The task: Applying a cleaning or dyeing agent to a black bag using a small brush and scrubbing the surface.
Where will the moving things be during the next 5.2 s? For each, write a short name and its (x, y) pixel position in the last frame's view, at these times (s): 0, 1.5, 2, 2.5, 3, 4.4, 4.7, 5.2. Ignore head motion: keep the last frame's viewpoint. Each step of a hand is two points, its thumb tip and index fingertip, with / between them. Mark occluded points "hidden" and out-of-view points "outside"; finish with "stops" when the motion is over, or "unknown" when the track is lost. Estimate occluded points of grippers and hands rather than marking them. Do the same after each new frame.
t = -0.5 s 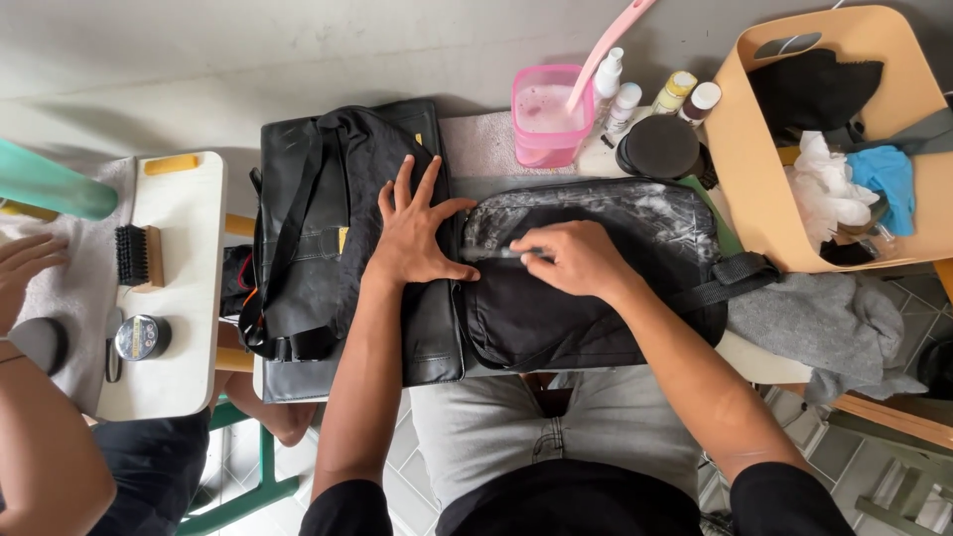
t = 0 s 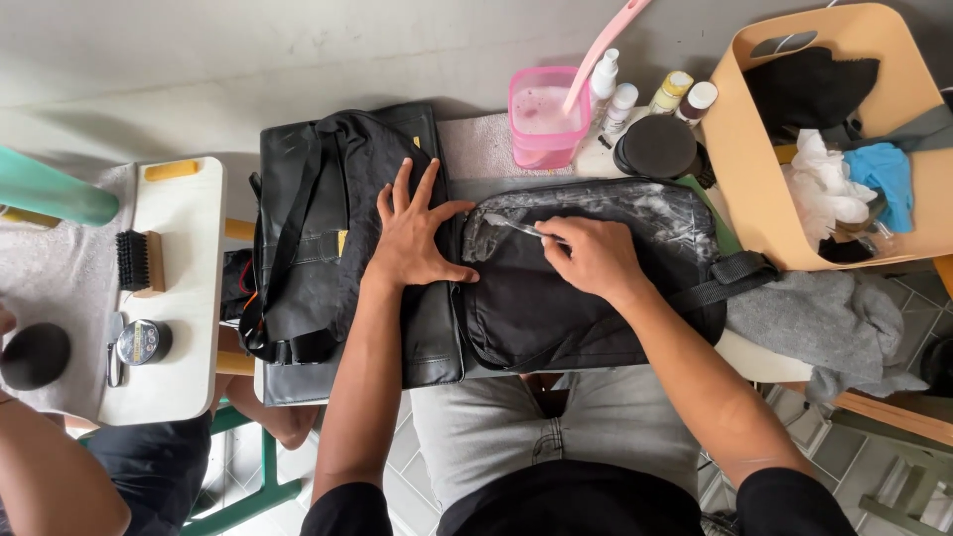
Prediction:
small clear toothbrush: (520, 226) (520, 226) (542, 224) (578, 119) (574, 112) (544, 237) (558, 224) (540, 231)
right hand: (546, 242)/(539, 234) (545, 239)/(536, 232) (562, 243)/(559, 247) (607, 146)/(595, 130) (594, 117)/(588, 116) (566, 258)/(566, 256) (578, 245)/(579, 241) (559, 254)/(561, 248)

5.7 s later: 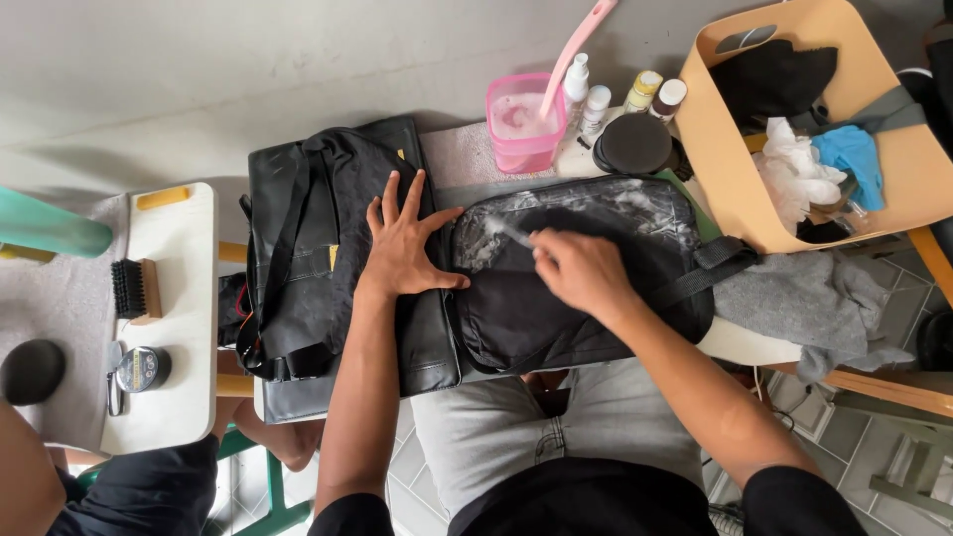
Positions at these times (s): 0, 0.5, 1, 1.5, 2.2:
small clear toothbrush: (515, 234) (509, 256) (547, 224) (536, 211) hidden
right hand: (540, 257)/(535, 248) (533, 276)/(528, 270) (564, 252)/(561, 239) (567, 241)/(553, 224) (772, 307)/(813, 255)

